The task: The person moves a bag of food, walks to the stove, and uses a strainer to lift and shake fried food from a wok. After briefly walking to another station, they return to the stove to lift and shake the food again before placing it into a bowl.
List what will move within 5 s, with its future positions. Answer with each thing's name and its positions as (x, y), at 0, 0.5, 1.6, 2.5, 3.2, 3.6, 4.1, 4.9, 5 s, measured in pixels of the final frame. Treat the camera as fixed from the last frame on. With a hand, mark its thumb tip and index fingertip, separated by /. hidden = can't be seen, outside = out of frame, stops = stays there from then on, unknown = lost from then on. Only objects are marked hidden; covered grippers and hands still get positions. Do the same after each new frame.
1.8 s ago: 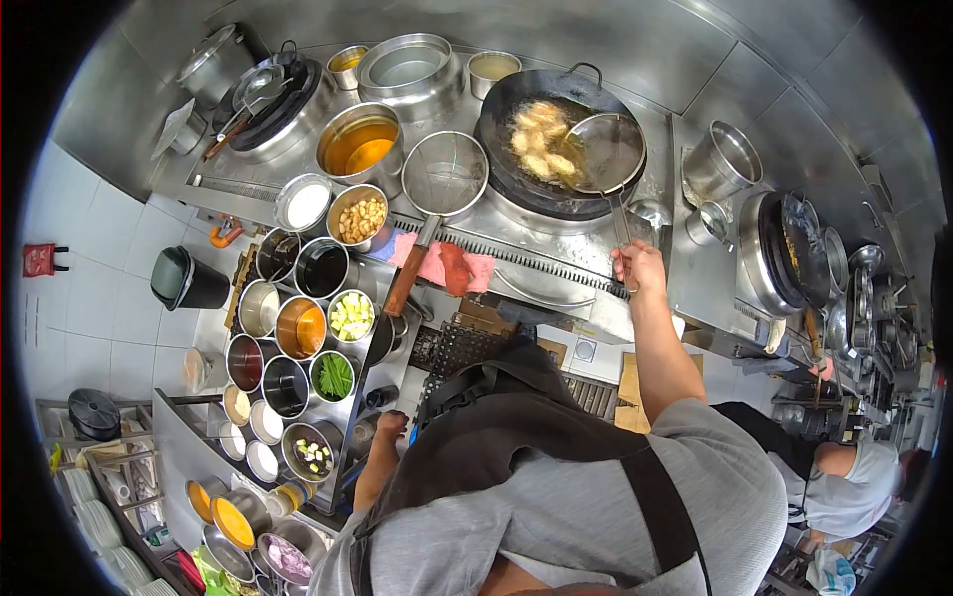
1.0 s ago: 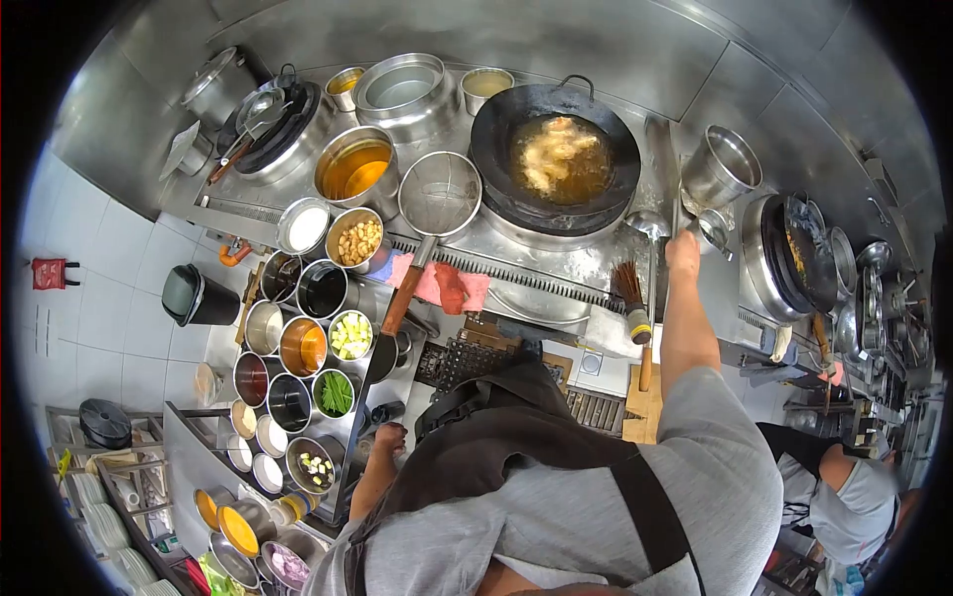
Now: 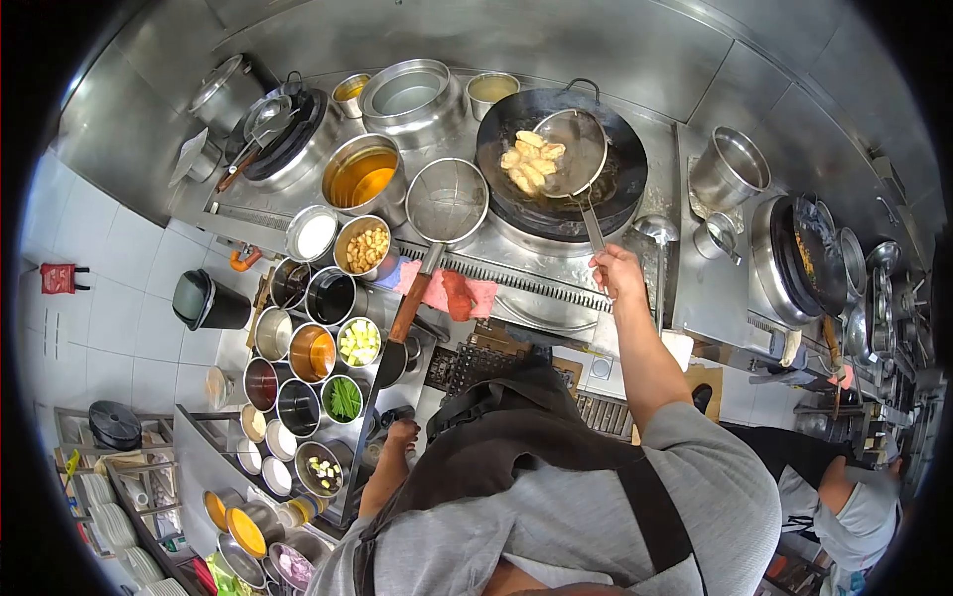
metal-handled mesh strainer: (570, 158) (564, 137) (564, 158) (579, 121) (663, 123) (566, 137) (541, 124) (566, 170) (567, 168)
golden fried food pieces: (532, 161) (537, 177) (530, 160) (561, 167) stops
left hand: (418, 427)/(418, 427) (419, 439)/(419, 439) (419, 437)/(419, 436) (421, 423)/(420, 425) (417, 445)/(416, 448) (421, 418)/(422, 421) (418, 445)/(420, 446) (425, 410)/(423, 407) (428, 399)/(427, 395)
right hand: (598, 256)/(595, 255) (616, 268)/(607, 258) (580, 246)/(578, 246) (633, 245)/(625, 235) (678, 246)/(680, 230) (627, 253)/(623, 236) (617, 228)/(612, 210) (616, 279)/(625, 259) (624, 280)/(635, 263)

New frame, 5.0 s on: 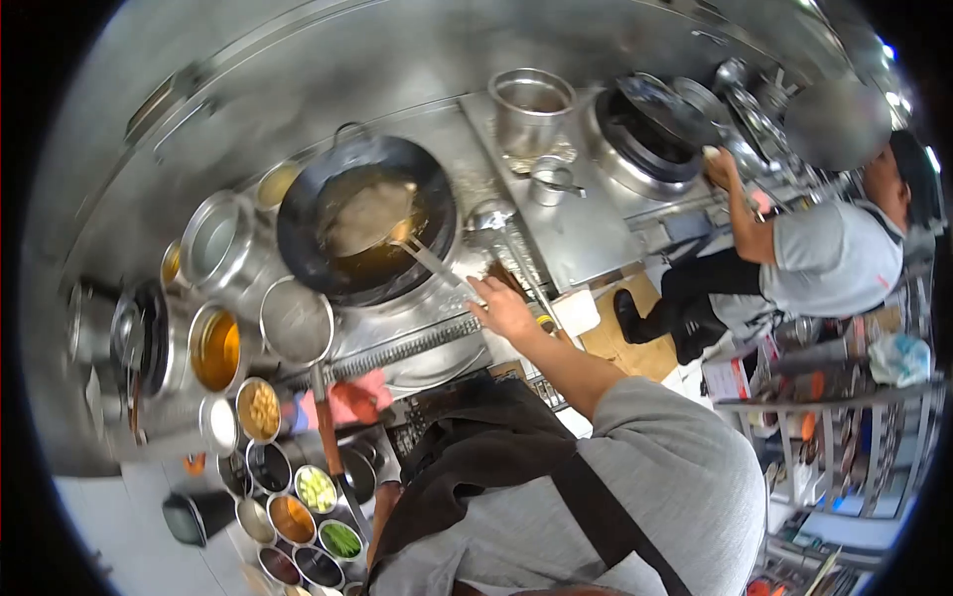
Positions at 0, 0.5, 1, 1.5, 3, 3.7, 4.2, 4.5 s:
left hand: (406, 488)/(403, 485) (400, 456)/(398, 452) (409, 420)/(407, 416) (566, 405)/(564, 400) (540, 394)/(532, 389) (533, 407)/(528, 403) stops
right hand: (474, 302)/(475, 279) (591, 389)/(597, 377) (629, 451)/(633, 448) (667, 500)/(665, 498) stops

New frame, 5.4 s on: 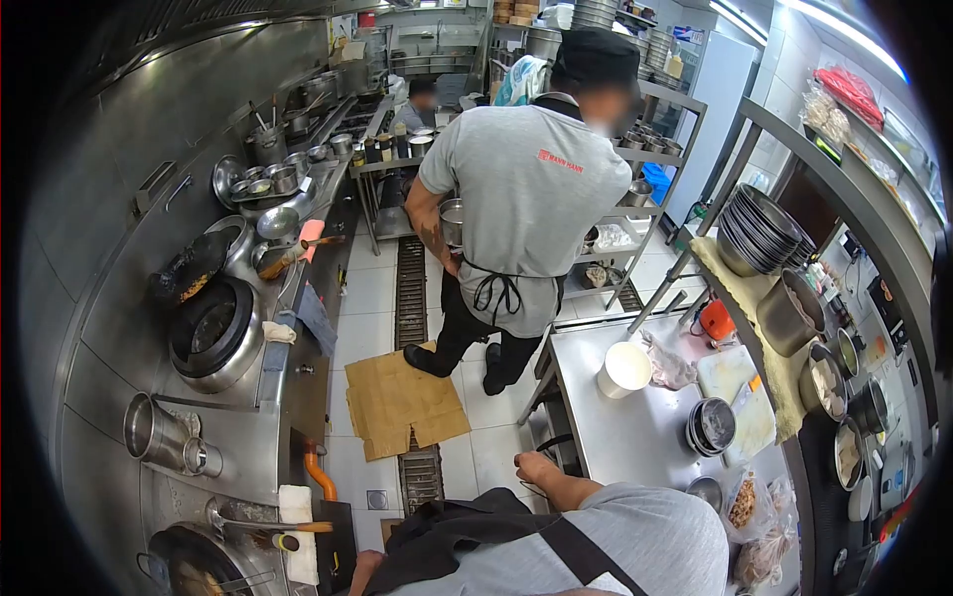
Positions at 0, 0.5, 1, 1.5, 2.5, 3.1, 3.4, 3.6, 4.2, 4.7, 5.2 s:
metal-handled mesh strainer: (197, 580) (197, 580) (197, 580) (197, 580) (197, 580) (197, 580) (197, 580) (197, 580) (177, 551) (184, 582) outside
golden fried food pieces: (204, 583) (204, 583) (204, 583) (204, 583) (204, 583) (204, 583) (204, 583) (204, 583) (204, 583) outside outside
left hand: (387, 555)/(380, 557) (387, 555)/(381, 558) (377, 552)/(372, 553) (379, 559)/(379, 560) (386, 577)/(385, 577) outside outside outside outside outside outside
right hand: (523, 470)/(519, 465) (521, 470)/(517, 464) (521, 470)/(515, 466) (526, 477)/(520, 474) (500, 471)/(497, 468) (440, 493)/(446, 493) (333, 567)/(340, 559) outside/(247, 595) outside/(237, 595) outside outside

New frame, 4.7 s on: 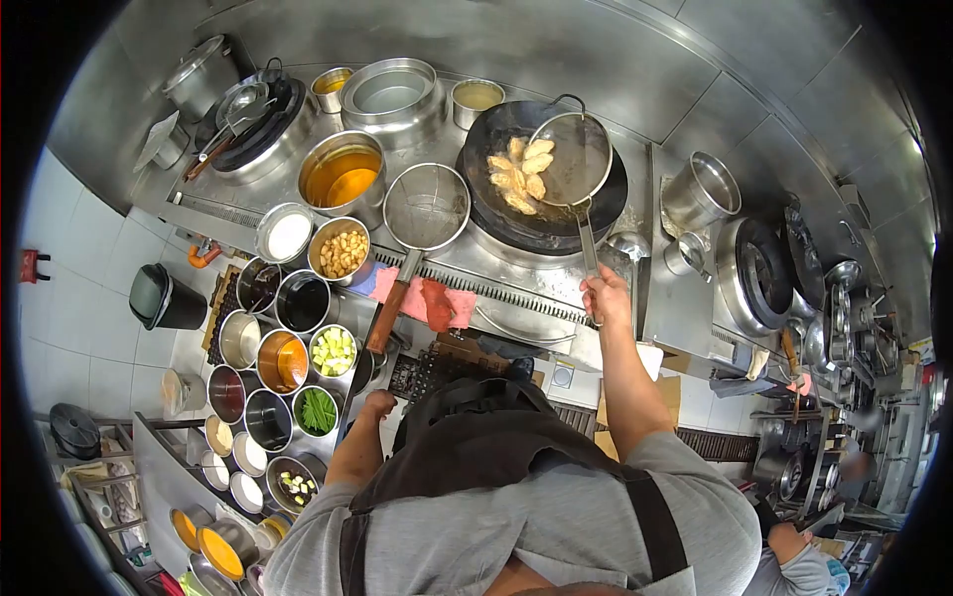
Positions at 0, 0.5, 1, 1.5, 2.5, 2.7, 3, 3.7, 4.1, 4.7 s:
metal-handled mesh strainer: (569, 164) (535, 167) (524, 154) (551, 188) (564, 169) (564, 165) (542, 160) (518, 165) (600, 167) (548, 163)
golden fried food pieces: (520, 173) (513, 184) (512, 192) (542, 176) (528, 173) (521, 168) (526, 171) (563, 186) stops
right hand: (590, 278)/(586, 267) (592, 298)/(586, 283) (606, 288)/(602, 268) (626, 314)/(626, 292) (579, 262)/(577, 258) (584, 270)/(581, 262) (589, 287)/(585, 269) (596, 304)/(590, 281) (645, 310)/(648, 291) (606, 288)/(604, 267)

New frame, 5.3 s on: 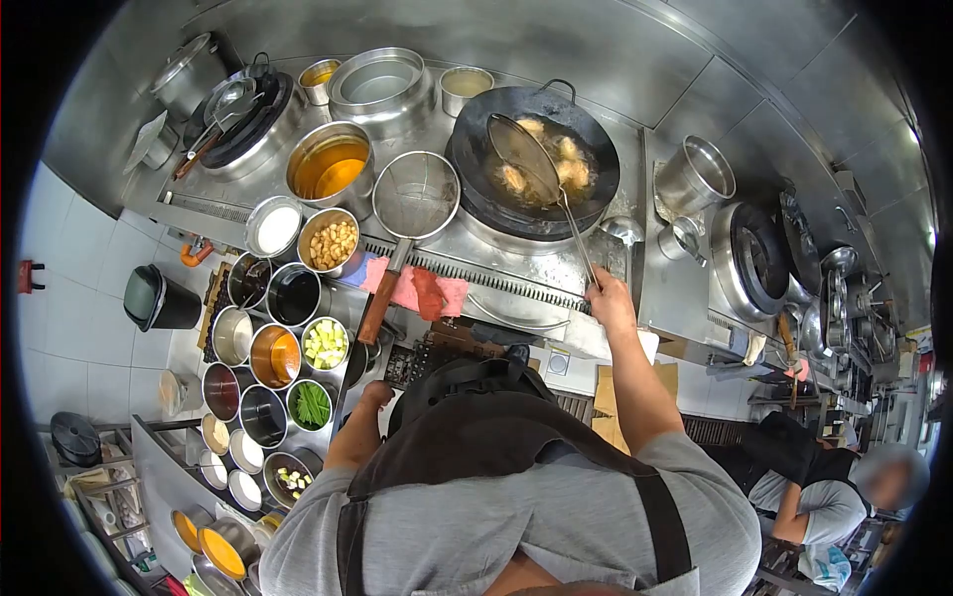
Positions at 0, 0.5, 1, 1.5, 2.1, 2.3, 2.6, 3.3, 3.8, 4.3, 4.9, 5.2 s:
metal-handled mesh strainer: (527, 162) (590, 134) (576, 148) (550, 112) (570, 124) (560, 138) (539, 159) (546, 170) stops
left hand: (388, 399)/(388, 399) (385, 402)/(388, 402) (386, 399)/(386, 397) (381, 400)/(381, 401) (380, 404)/(385, 404) (382, 405)/(389, 404) (379, 412)/(386, 409) (389, 383)/(386, 386) (367, 426)/(364, 427) (357, 439)/(353, 438) (392, 394)/(390, 388) (388, 392)/(385, 387)
right hand: (596, 286)/(594, 266) (625, 268)/(628, 248) (587, 241)/(585, 238) (599, 241)/(598, 219) (617, 244)/(620, 224) (597, 237)/(600, 220) (582, 264)/(590, 245) (556, 376)/(556, 370) (491, 341)/(493, 332) (542, 359)/(547, 351) (561, 373)/(560, 371) (560, 377)/(564, 364)

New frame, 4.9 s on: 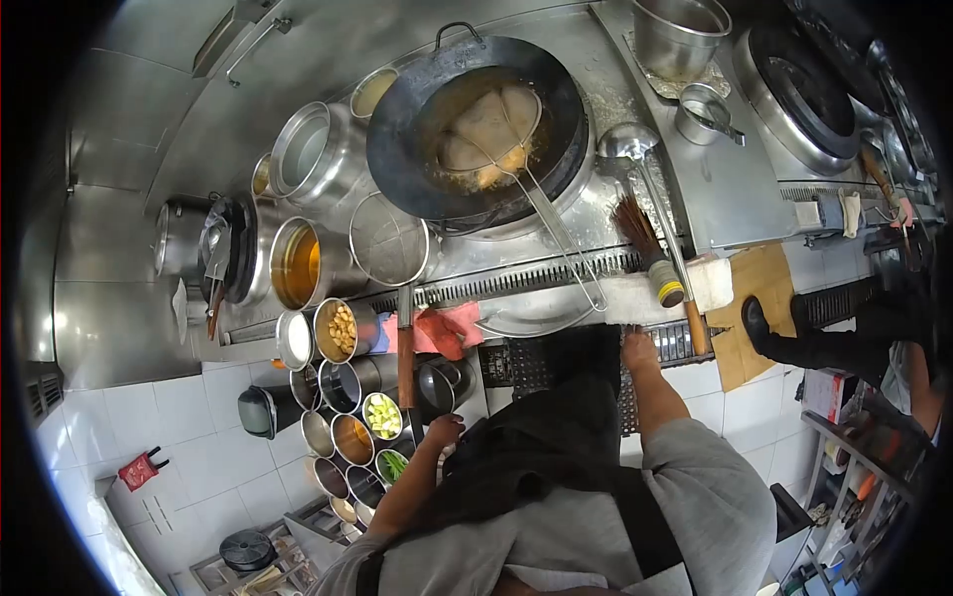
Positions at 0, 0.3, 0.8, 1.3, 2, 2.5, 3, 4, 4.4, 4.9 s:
metal-handled mesh strainer: (493, 133) (493, 133) (493, 133) (515, 69) (470, 132) (448, 126) (593, 60) (469, 85) (428, 103) (520, 89)
golden fried food pieces: (488, 153) (488, 153) (488, 153) (488, 153) (488, 153) (488, 153) (488, 153) (398, 193) (348, 248) (348, 248)
left hand: (463, 430)/(463, 423) (460, 429)/(458, 423) (463, 416)/(461, 414) (461, 434)/(462, 430) (470, 462)/(471, 460) (465, 435)/(464, 433) (463, 463)/(465, 454) (465, 447)/(472, 438) (463, 439)/(468, 434) (468, 451)/(474, 444)
right hand: (630, 341)/(631, 336) (629, 348)/(630, 331) (585, 260)/(577, 227) (592, 180)/(586, 166) (595, 292)/(582, 265) (533, 266)/(528, 250) (654, 148)/(650, 139) (548, 216)/(544, 218) (537, 240)/(526, 221) (604, 227)/(598, 229)

